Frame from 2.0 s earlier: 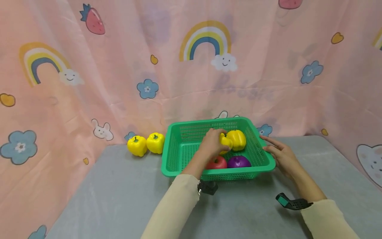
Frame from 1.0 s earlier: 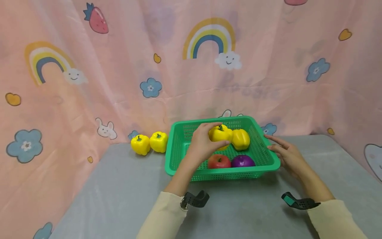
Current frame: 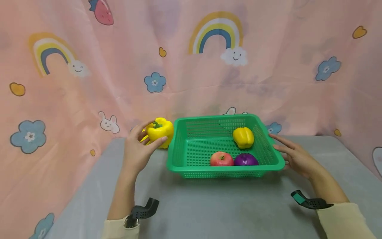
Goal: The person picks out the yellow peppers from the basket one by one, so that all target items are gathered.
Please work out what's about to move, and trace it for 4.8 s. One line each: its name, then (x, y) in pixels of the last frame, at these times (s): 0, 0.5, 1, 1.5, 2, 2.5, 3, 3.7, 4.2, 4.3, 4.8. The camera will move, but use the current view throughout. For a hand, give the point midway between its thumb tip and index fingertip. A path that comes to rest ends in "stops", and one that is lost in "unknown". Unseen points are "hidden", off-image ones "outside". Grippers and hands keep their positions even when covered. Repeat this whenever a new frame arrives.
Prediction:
yellow bell pepper: (160, 131) (148, 137) (150, 139) (151, 143) (153, 147) (154, 149) (150, 151) (140, 154) (133, 155) stops
left hand: (166, 129) (155, 133) (156, 135) (158, 139) (160, 143) (160, 146) (156, 148) (147, 150) (140, 151) stops

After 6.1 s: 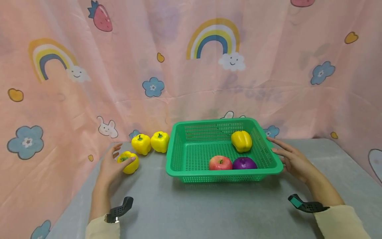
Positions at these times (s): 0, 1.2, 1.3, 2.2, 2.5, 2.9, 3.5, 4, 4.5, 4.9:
left hand: (135, 149) (184, 123) (189, 122) (231, 118) (233, 115) (240, 117) (245, 122) (248, 127) (251, 133) (249, 136)

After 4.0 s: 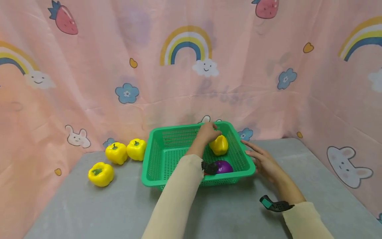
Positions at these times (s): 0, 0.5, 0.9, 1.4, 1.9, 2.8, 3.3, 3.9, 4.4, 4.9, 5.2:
yellow bell pepper: (218, 145) (219, 145) (219, 146) (220, 147) (220, 147) (219, 141) (204, 134) (186, 137) (162, 139) (147, 145) (139, 150)
left hand: (224, 130) (227, 135) (225, 138) (226, 142) (227, 142) (225, 136) (210, 131) (191, 133) (167, 135) (152, 142) (145, 147)

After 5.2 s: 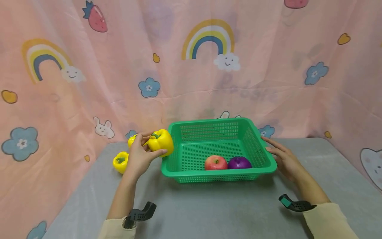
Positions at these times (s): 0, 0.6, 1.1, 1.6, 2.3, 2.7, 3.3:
yellow bell pepper: (161, 143) (152, 144) (144, 147) (146, 154) (150, 157) (150, 159) hidden
left hand: (166, 140) (157, 142) (150, 145) (152, 152) (156, 156) (157, 157) unknown

